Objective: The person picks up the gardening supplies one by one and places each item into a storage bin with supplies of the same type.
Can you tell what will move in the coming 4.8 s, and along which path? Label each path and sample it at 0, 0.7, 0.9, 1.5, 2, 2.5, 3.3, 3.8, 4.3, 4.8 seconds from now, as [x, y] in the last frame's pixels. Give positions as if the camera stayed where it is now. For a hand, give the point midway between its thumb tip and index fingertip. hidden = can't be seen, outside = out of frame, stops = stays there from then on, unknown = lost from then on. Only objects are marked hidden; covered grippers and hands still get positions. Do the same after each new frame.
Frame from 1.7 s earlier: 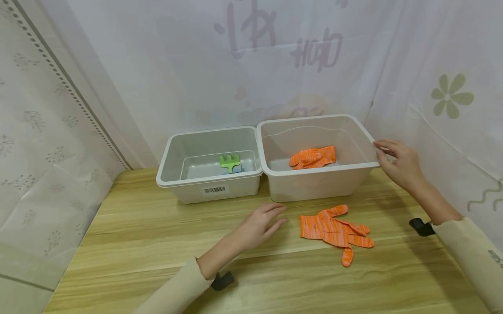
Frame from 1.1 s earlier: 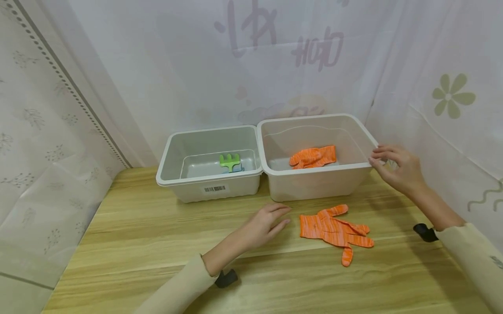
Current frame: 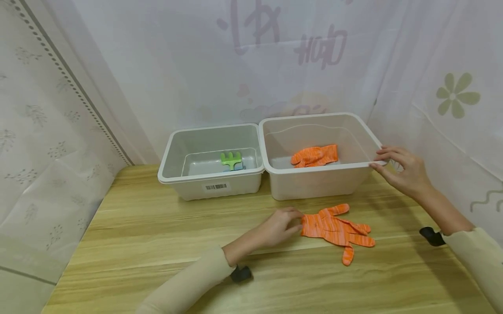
orange knit glove: [334, 229] [334, 230] [334, 230] [335, 230] [335, 230] [336, 232] [338, 232] [338, 232] [340, 229] [344, 222]
left hand: [299, 223] [306, 227] [308, 228] [309, 230] [311, 227] [311, 229] [317, 225] [317, 223] [319, 220] [321, 213]

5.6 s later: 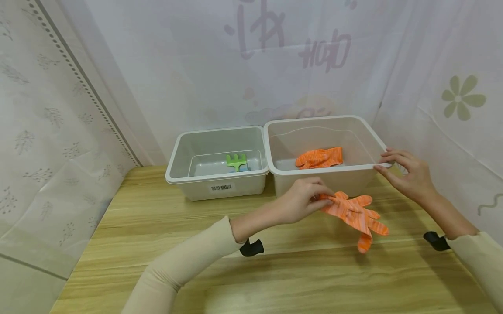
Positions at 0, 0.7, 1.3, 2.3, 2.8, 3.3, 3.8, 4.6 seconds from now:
orange knit glove: [351, 213] [353, 200] [349, 183] [343, 156] [335, 144] [327, 136] [322, 136] [317, 136]
left hand: [329, 202] [328, 189] [322, 172] [318, 147] [313, 137] [306, 131] [303, 130] [299, 129]

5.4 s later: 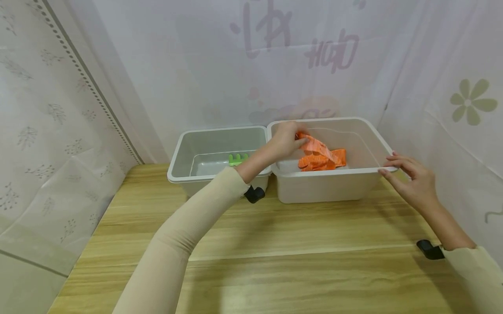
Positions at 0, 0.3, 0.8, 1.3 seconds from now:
orange knit glove: [317, 147] [317, 151] [317, 159] [317, 159]

